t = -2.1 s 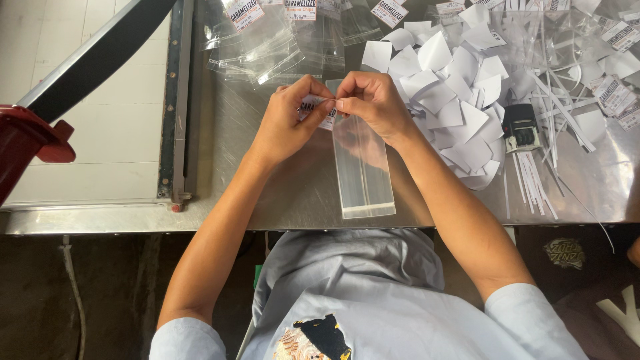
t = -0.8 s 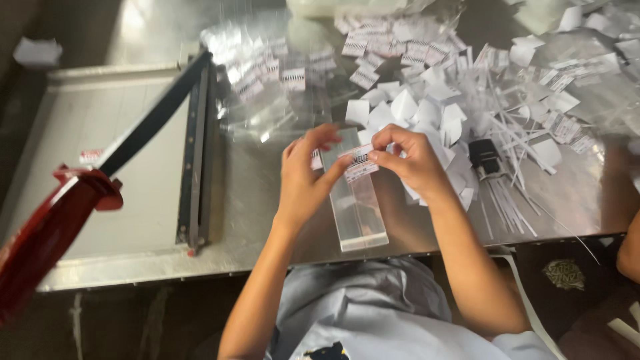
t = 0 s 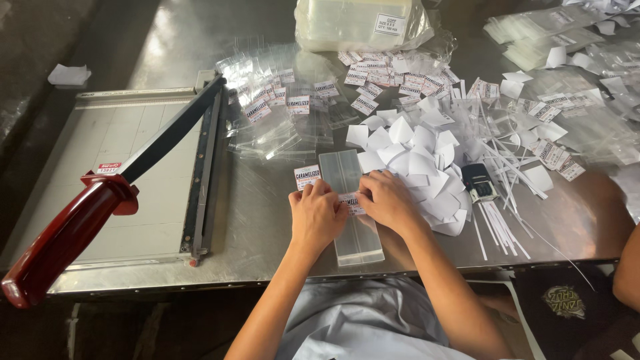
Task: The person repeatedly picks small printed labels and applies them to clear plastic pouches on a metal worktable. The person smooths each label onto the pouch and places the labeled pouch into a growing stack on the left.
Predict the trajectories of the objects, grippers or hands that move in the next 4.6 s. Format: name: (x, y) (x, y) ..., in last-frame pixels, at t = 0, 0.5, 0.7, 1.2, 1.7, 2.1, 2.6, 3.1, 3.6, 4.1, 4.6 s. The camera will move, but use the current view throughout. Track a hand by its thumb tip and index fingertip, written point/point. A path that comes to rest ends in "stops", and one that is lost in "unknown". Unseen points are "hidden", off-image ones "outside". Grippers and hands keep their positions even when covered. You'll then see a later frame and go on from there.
clear plastic pouch: (351, 210) (353, 209) (351, 208) (260, 52) hidden hidden hidden hidden hidden hidden hidden
printed Caramelized label: (308, 177) (308, 177) (308, 177) (310, 172) (310, 162) (310, 170) (308, 156) (305, 158) (309, 164) (315, 168) (315, 169)
left hand: (343, 205)/(335, 208) (368, 267)/(351, 235) (348, 232)/(348, 217) (289, 125)/(290, 111) (313, 169)/(311, 153) (311, 169)/(309, 155) (313, 160)/(310, 153) (315, 158)/(312, 155) (319, 163)/(316, 159) (322, 167)/(319, 165) (325, 168)/(323, 162)
right hand: (358, 196)/(367, 195) (371, 178)/(379, 179) (372, 173)/(379, 175) (319, 184)/(325, 163) (321, 179)/(321, 162) (322, 186)/(321, 170) (324, 160)/(323, 153) (325, 159)/(323, 160) (326, 166)/(326, 164) (332, 168)/(332, 166) (334, 171)/(333, 171)

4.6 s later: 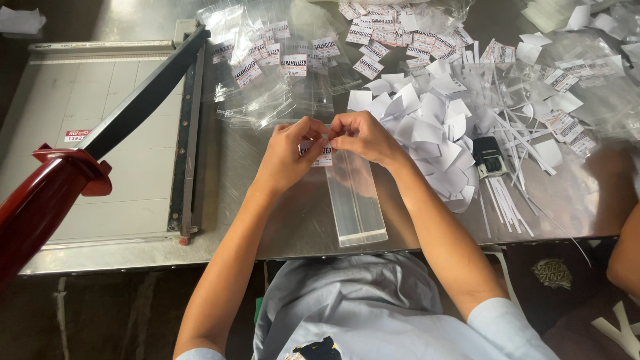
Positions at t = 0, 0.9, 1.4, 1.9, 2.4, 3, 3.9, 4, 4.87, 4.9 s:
printed Caramelized label: (316, 147) (326, 150) (327, 144) (350, 167) (353, 168) (354, 172) (349, 171) (348, 170) (263, 56) (263, 56)
clear plastic pouch: (353, 187) (353, 187) (353, 187) (353, 187) (350, 179) (351, 178) (351, 177) (349, 175) (269, 77) (269, 77)
printed Caramelized label: (321, 159) (321, 159) (321, 159) (321, 159) (321, 159) (321, 159) (321, 159) (321, 159) (314, 133) (315, 131)
stack of clear plastic pouches: (353, 189) (353, 189) (353, 189) (353, 189) (353, 189) (353, 189) (353, 189) (353, 189) (365, 204) (365, 202)
white label backing paper: hidden (332, 145) (359, 137) hidden hidden hidden hidden hidden hidden hidden
left hand: (324, 140)/(321, 134) (328, 147)/(330, 142) (331, 147)/(330, 141) (349, 153)/(348, 144) (342, 164)/(336, 169) (343, 171)/(337, 174) (362, 229)/(345, 206) (343, 195)/(336, 185) (314, 141)/(303, 119) (313, 141)/(304, 123)
right hand: (334, 143)/(332, 143) (338, 143)/(337, 146) (385, 125)/(382, 127) (364, 158)/(367, 149) (360, 152)/(367, 155) (356, 160)/(368, 161) (363, 153)/(373, 151) (363, 144)/(371, 142) (319, 148)/(319, 135) (318, 147)/(319, 134)

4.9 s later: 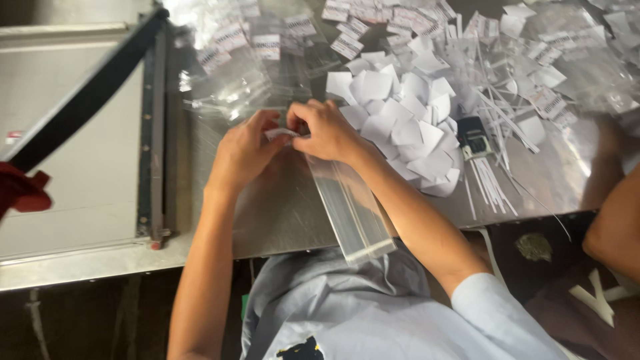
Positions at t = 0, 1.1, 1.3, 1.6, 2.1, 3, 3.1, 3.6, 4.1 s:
printed Caramelized label: (282, 134) (285, 151) (286, 152) (288, 150) (288, 146) (338, 176) (338, 174) (344, 191) (340, 190)
left hand: (286, 135)/(276, 116) (285, 135)/(283, 131) (286, 136)/(286, 130) (289, 135)/(287, 131) (290, 137)/(290, 128) (332, 160)/(331, 150) (334, 167)/(327, 148) (333, 194)/(325, 197) (332, 194)/(321, 195)
right hand: (293, 141)/(293, 126) (295, 133)/(299, 131) (298, 131)/(301, 131) (301, 133)/(302, 131) (302, 131)/(303, 130) (347, 163)/(351, 151) (347, 162)/(351, 156) (349, 177)/(356, 176) (345, 179)/(355, 178)

